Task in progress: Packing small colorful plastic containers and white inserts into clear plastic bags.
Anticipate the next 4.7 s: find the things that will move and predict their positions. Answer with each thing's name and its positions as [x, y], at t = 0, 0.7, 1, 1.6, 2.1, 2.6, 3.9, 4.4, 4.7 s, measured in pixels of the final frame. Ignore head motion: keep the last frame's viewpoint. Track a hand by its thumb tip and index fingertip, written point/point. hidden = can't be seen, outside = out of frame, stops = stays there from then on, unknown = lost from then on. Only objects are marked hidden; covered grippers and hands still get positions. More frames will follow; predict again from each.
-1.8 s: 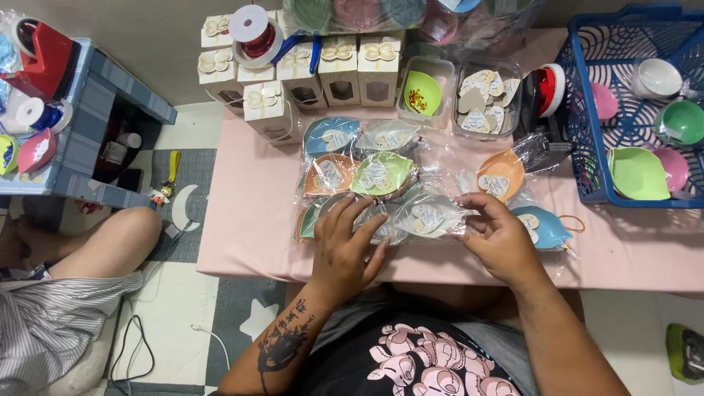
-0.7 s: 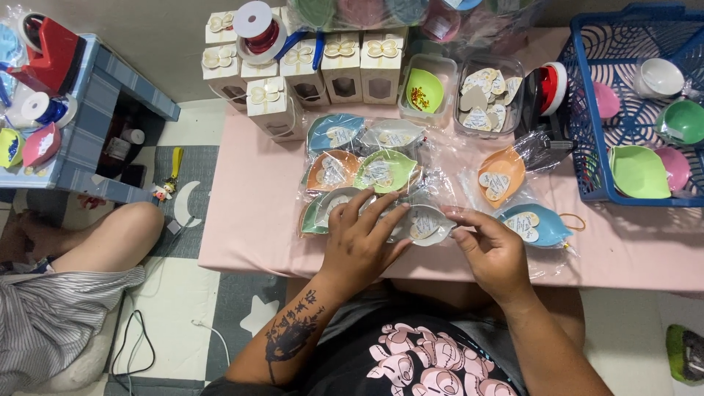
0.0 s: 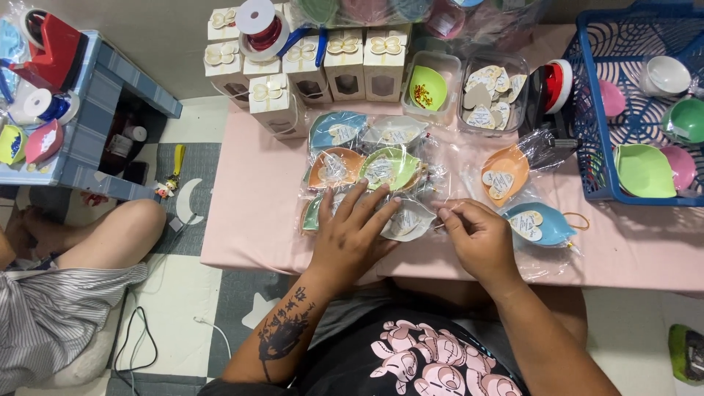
wrapped blue leaf dish: [536, 224] [536, 224] [536, 224] [536, 224] [533, 223] [503, 225] [448, 219] [437, 216] [420, 221]
left hand: [394, 243]/[399, 200] [402, 245]/[399, 199] [405, 248]/[402, 201] [408, 251]/[401, 204] [413, 244]/[400, 203] [415, 247]/[401, 202] [452, 188]/[481, 176] [477, 185]/[471, 182] [488, 193]/[485, 188]
right hand: [443, 208]/[438, 209] [422, 223]/[416, 208] [414, 220]/[401, 206] [421, 218]/[416, 210] [547, 229]/[582, 203] [530, 223]/[539, 220] [468, 223]/[487, 200] [468, 225]/[480, 203] [440, 234]/[456, 215]

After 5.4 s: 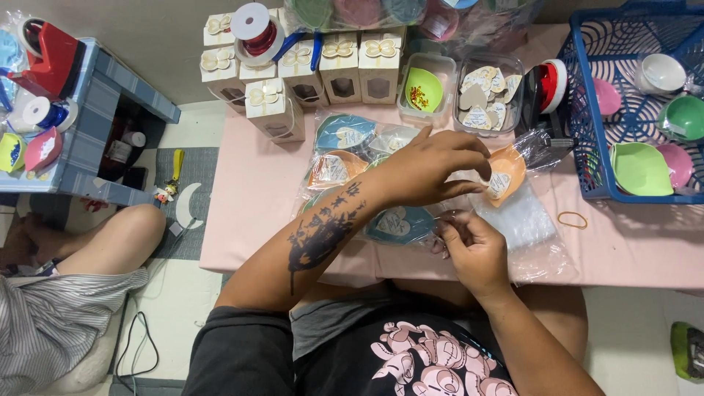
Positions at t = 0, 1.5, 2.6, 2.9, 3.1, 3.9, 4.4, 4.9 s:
wrapped blue leaf dish: [399, 224] [416, 235] [428, 240] stops
wrapped orange leaf dish: [504, 176] [504, 176] [504, 176] [504, 176] [504, 176] [549, 172] [660, 125] [642, 123]
large clear bag of leaf dishes: [376, 180] [392, 187] [388, 191] [388, 190] [386, 190] stops
pack of clear plastic bags: [520, 218] [520, 218] [520, 218] [520, 218] [520, 218] [520, 218] [520, 218] [511, 193]
left hand: [483, 190]/[487, 181] [417, 254]/[418, 209] [446, 191]/[432, 147] [447, 188]/[438, 145] [446, 187]/[444, 148] [438, 187]/[443, 153] [441, 189]/[442, 151] [428, 192]/[429, 157]
right hand: [444, 223]/[441, 220] [446, 225]/[431, 216] [466, 220]/[469, 193] [453, 214]/[442, 193] [455, 214]/[443, 198] [569, 181]/[567, 166] [678, 134]/outside [483, 222]/[475, 202]

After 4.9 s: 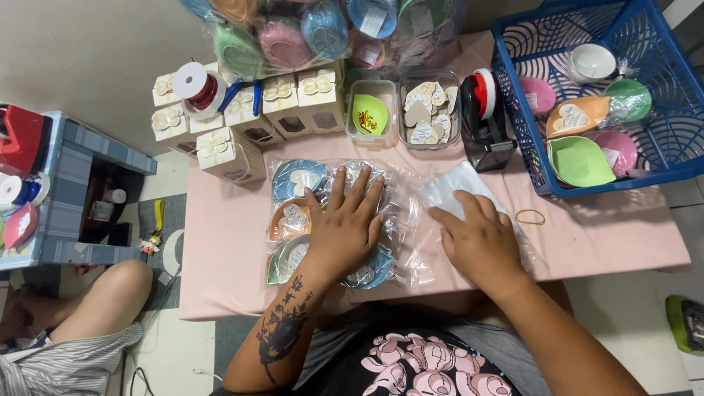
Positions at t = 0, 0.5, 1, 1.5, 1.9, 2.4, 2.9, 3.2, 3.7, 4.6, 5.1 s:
large clear bag of leaf dishes: [342, 223] [335, 235] [333, 237] [333, 237] [333, 235] [353, 234] [349, 231] [346, 231] [353, 232] stops
pack of clear plastic bags: [462, 204] [470, 209] [465, 207] [506, 214] stops
wrapped pink round bowl: [616, 152] [616, 152] [616, 152] [616, 152] [616, 152] [616, 152] [616, 152] [616, 152] [616, 152] [612, 152] outside
left hand: [383, 215]/[380, 180] [370, 225]/[367, 190] [367, 225]/[363, 189] [370, 223]/[364, 188] [370, 222]/[364, 186] [396, 226]/[391, 187] [311, 230]/[290, 194] [314, 232]/[289, 198] [397, 229]/[387, 183] stops
right hand: [445, 233]/[436, 215] [388, 230]/[389, 205] [457, 239]/[474, 193] [453, 241]/[450, 219] [393, 210]/[381, 199] [413, 220]/[413, 194] [403, 220]/[400, 186] [402, 219]/[403, 185] [441, 212]/[417, 195] [614, 140]/[614, 137] outside

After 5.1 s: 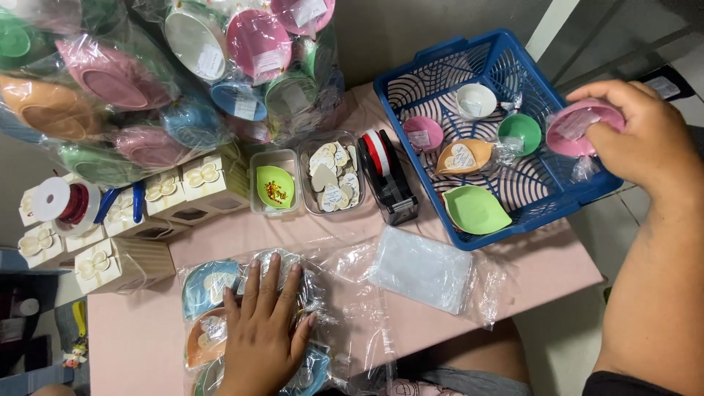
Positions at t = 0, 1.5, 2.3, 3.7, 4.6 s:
wrapped pink round bowl: [583, 129] [324, 274] [336, 275] hidden hidden
wrapped green round bowl: [518, 135] [518, 135] [513, 138] [338, 272] [347, 282]
right hand: [600, 130]/[575, 99] [333, 270]/[330, 253] [532, 138]/[509, 108] [348, 280]/[349, 259] [361, 309]/[350, 292]

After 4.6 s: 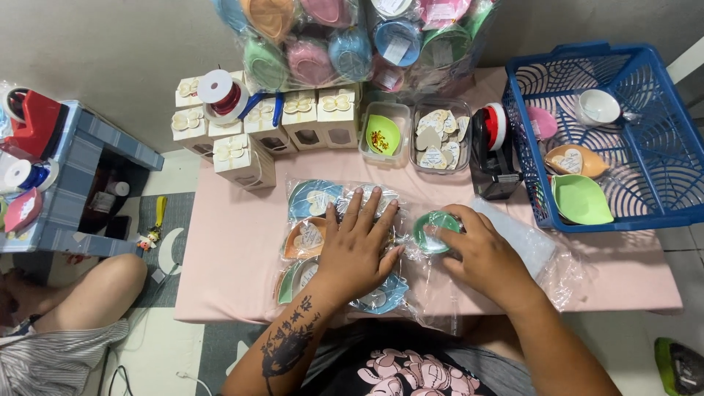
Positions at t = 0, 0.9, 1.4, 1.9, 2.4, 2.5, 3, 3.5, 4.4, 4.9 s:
wrapped green round bowl: [436, 231] [422, 220] [418, 221] [416, 220] [415, 215] stops
left hand: [402, 248]/[395, 203] [424, 200]/[425, 173] [431, 189]/[432, 189] [440, 189]/[445, 189] [410, 221]/[404, 184] [405, 225]/[401, 189] [402, 219]/[400, 185] stops
right hand: [444, 258]/[438, 240] [439, 237]/[432, 217] [441, 237]/[430, 228] [430, 242]/[428, 217] [426, 242]/[425, 225] [409, 242]/[430, 192] [420, 233]/[419, 229] [419, 231]/[427, 184] [418, 232]/[412, 206] [442, 244]/[431, 212]

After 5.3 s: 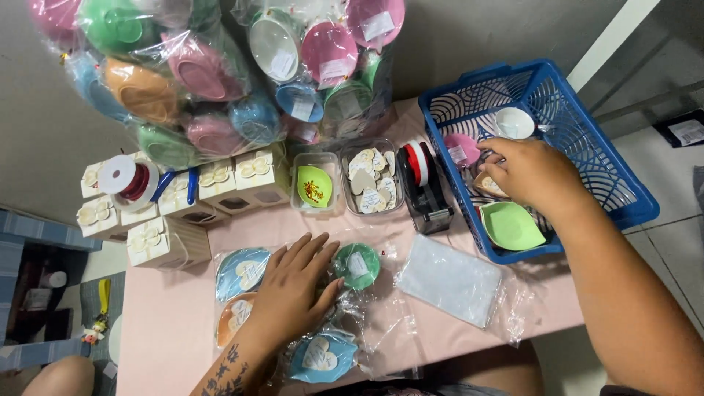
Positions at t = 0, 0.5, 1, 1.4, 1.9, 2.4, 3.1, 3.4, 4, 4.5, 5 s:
wrapped pink round bowl: [461, 151] [460, 140] [454, 232] [397, 286] [363, 268] [351, 261] [346, 265] stops
wrapped white round bowl: [514, 124] [514, 124] [514, 124] [514, 124] [514, 124] [514, 124] [514, 124] [514, 124] [505, 123] [480, 144] [395, 289]
right hand: [490, 167]/[480, 145] [474, 161]/[460, 150] [476, 265]/[480, 237] [418, 306]/[416, 289] [389, 279]/[377, 265] [365, 276]/[362, 267] [435, 248]/[425, 231] [533, 151]/[523, 137] [512, 131]/[502, 102] [489, 149]/[494, 116] [403, 282]/[389, 262]

